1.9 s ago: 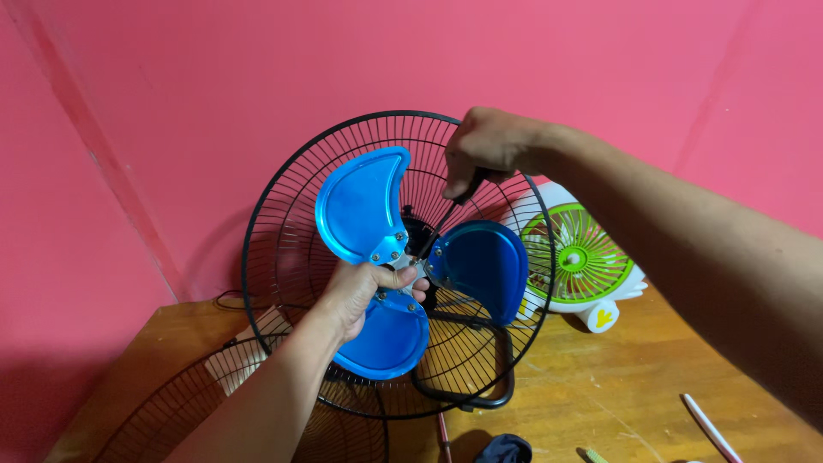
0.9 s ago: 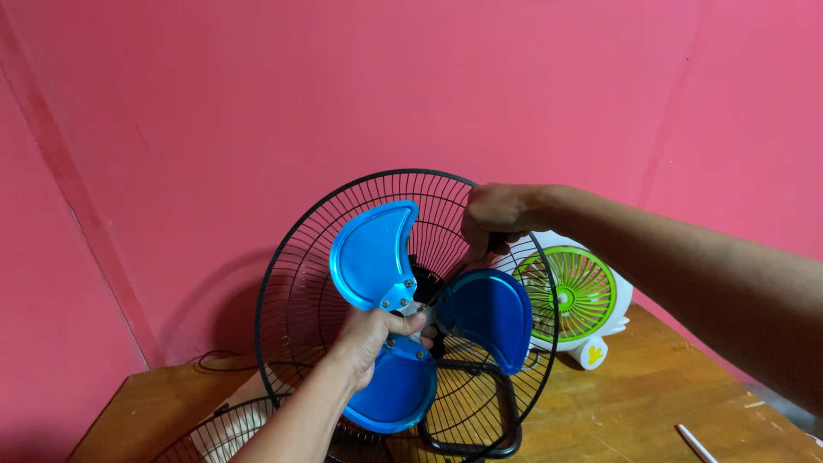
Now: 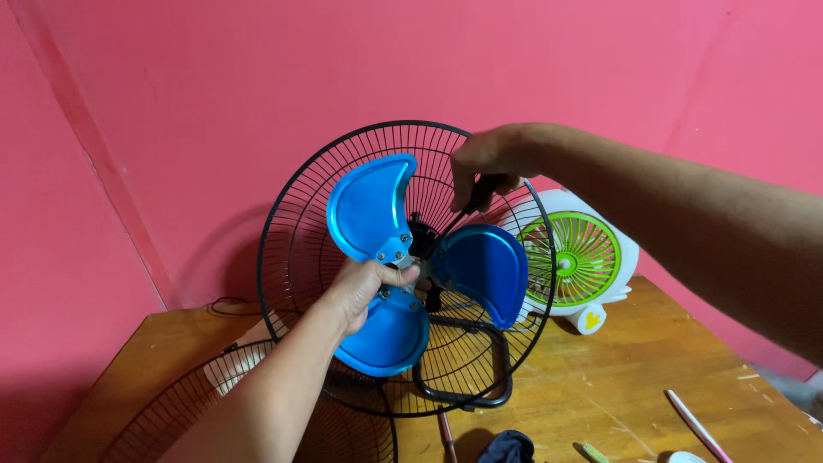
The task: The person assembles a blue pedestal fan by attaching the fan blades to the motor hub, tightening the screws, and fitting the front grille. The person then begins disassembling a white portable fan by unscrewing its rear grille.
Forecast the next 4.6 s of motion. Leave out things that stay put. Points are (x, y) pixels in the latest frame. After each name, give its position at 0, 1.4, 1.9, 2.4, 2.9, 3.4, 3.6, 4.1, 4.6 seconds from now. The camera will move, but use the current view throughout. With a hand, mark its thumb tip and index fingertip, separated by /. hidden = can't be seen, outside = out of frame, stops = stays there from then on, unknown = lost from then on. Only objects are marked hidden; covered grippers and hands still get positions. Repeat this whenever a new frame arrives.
black wire front grille: (255, 431) (255, 431) (255, 431) (255, 431) outside outside outside outside (342, 320)
black-handled screwdriver: (471, 206) (599, 236) (590, 443) (566, 450) outside stops
left hand: (417, 273)/(412, 254) (402, 284)/(405, 271) (309, 328)/(309, 310) outside outside outside outside (43, 356)/(22, 300) (120, 222)/(156, 236)
right hand: (457, 208)/(475, 199) (599, 231)/(581, 252) (581, 459)/(595, 446) (556, 457)/(576, 448) (553, 462)/(573, 426) outside/(450, 458) outside (398, 367)/(394, 371) (525, 333)/(512, 341)

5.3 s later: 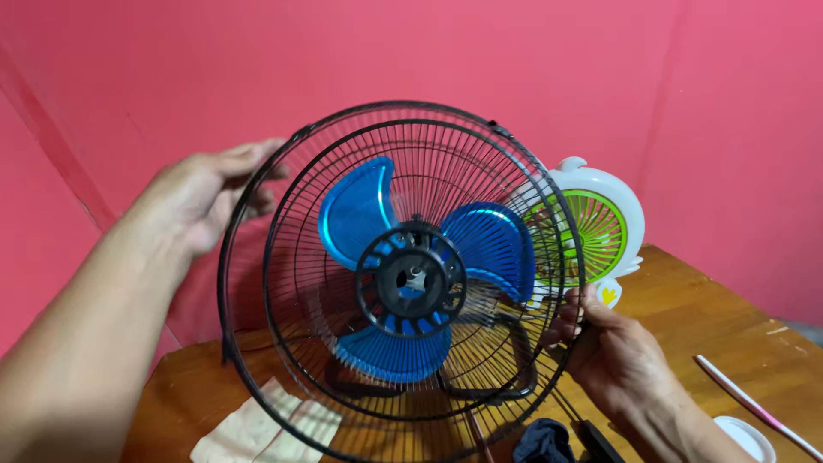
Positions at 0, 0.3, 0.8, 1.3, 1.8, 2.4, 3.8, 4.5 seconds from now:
black wire front grille: (409, 279) (404, 262) (405, 267) (401, 276) (410, 276) (419, 270) (406, 273) (402, 275)
left hand: (256, 146)/(281, 149) (310, 108)/(328, 108) (339, 112)/(353, 107) (353, 112)/(361, 109) (235, 235)/(235, 222) (243, 285)/(250, 274) (354, 415)/(346, 395) (345, 421)/(343, 409)
right hand: (591, 285)/(578, 294) (563, 312)/(545, 325) (550, 342)/(528, 346) (544, 350)/(524, 355) (532, 365)/(532, 359) (532, 358)/(533, 355) (530, 354)/(517, 355) (524, 365)/(516, 362)

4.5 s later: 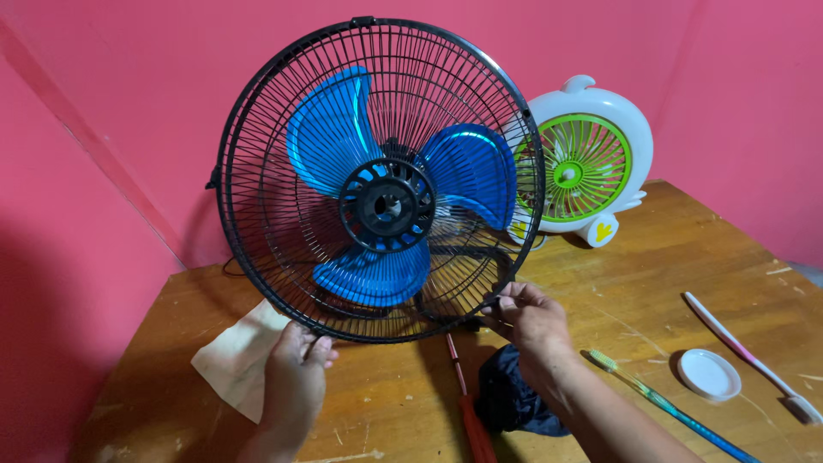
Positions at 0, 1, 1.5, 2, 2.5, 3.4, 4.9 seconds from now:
black wire front grille: (387, 205) (386, 207) (395, 212) (396, 191) (390, 184) (390, 192) (384, 195)
left hand: (328, 340)/(326, 330) (331, 344)/(330, 337) (338, 342)/(338, 325) (339, 323)/(338, 304) (338, 318)/(333, 298) (341, 325)/(332, 309) (314, 49)/(275, 48)
right hand: (503, 296)/(496, 293) (506, 295)/(496, 296) (504, 288)/(496, 291) (499, 271)/(490, 276) (504, 269)/(488, 269) (509, 266)/(487, 275) (519, 217)/(469, 215)

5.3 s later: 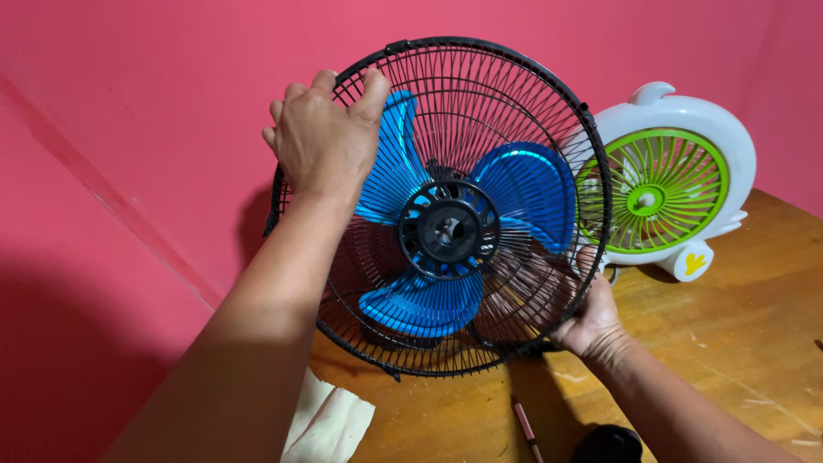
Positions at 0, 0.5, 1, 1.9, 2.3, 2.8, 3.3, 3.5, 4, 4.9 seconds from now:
left hand: (378, 75)/(330, 80) (378, 79)/(329, 84) (372, 77)/(329, 80) (264, 282)/(275, 269) (266, 284)/(274, 271) (254, 258)/(260, 244) (259, 227)/(267, 221) (257, 231)/(266, 226) (250, 232)/(261, 227) (261, 234)/(274, 229)
right hand: (585, 247)/(533, 256) (584, 244)/(536, 252) (597, 251)/(539, 255) (604, 121)/(571, 135) (593, 126)/(585, 128) (591, 113)/(581, 126) (592, 121)/(587, 120) (586, 124)/(590, 124) (597, 129)/(586, 142) (595, 111)/(565, 154)

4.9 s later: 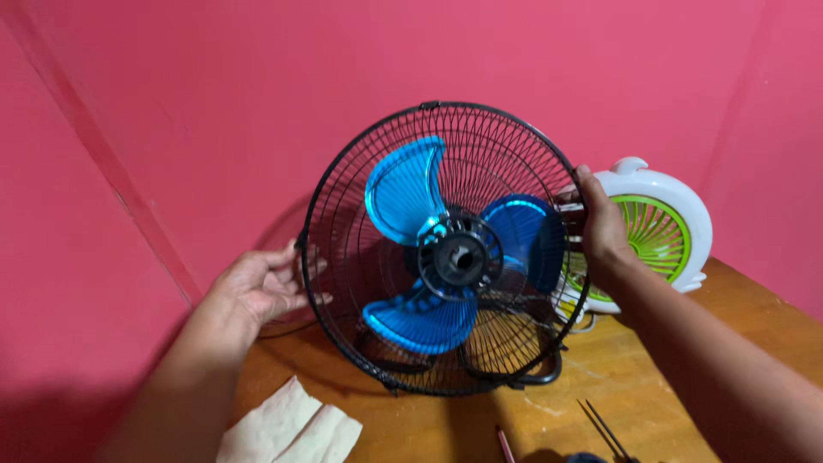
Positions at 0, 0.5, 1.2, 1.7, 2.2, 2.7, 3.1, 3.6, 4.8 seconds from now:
black fan with blue blades: (449, 251) (440, 242) (439, 245) (442, 241) (437, 244) (439, 238) (441, 254) (432, 251) (189, 273)
black wire front grille: (459, 257) (449, 246) (446, 253) (451, 247) (443, 252) (449, 245) (449, 262) (440, 261) (175, 298)
left hand: (291, 245)/(302, 242) (277, 240)/(322, 242) (287, 285)/(334, 267) (297, 288)/(347, 265) (310, 282)/(347, 259) (298, 280)/(339, 263) (279, 245)/(325, 241) (265, 252)/(322, 248) outside/(8, 284)
right hand: (584, 166)/(559, 198) (598, 216)/(543, 235) (606, 266)/(536, 273) (604, 266)/(528, 267) (574, 257)/(521, 261) (599, 229)/(556, 249) (583, 210)/(543, 215) (574, 219)/(541, 239) (365, 214)/(328, 242)

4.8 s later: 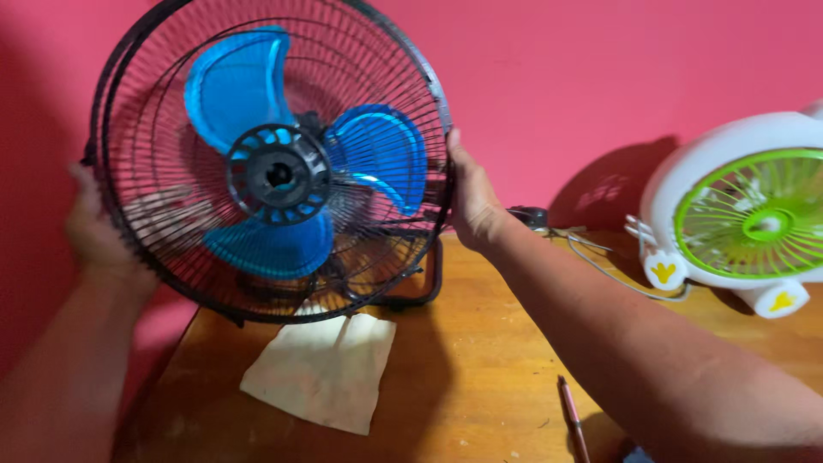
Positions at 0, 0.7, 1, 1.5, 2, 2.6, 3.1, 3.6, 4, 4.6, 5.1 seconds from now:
black fan with blue blades: (283, 165) (321, 190) stops
black wire front grille: (278, 174) (296, 191) stops
black-handled screwdriver: (707, 437) (707, 437) (707, 437) (707, 437) (707, 437) (707, 437) (707, 437) (707, 437) (696, 427) outside (532, 394)
red-handled screwdriver: (574, 419) (574, 419) (574, 419) (574, 419) (574, 419) (574, 419) (574, 419) (574, 419) (574, 419) outside outside
dark blue cloth: (637, 455) (637, 455) (637, 455) outside (570, 363) (324, 423) (272, 439) (324, 388) (440, 335) (452, 354) (452, 354)
white plastic lid: outside outside outside outside outside (479, 375) (346, 374) (344, 387) stops
cream wiping cloth: (321, 369) (321, 369) (321, 369) (321, 369) (321, 369) (308, 339) (209, 378) (228, 386) stops
left hand: (70, 163)/(135, 144) (274, 168)/(278, 160) (595, 374)/(588, 345) outside/(707, 442) (566, 369)/(581, 356) (348, 385)/(324, 345) (288, 386)/(257, 389) (338, 353)/(315, 364) (443, 371)/(451, 326) outside outside
right hand: (463, 131)/(416, 158) (727, 444)/(741, 432) outside/(778, 457) outside/(714, 448) outside (476, 408)/(483, 354) (346, 407)/(350, 354) (437, 400)/(442, 355) (674, 443)/(712, 421) outside (522, 414)/(536, 411)

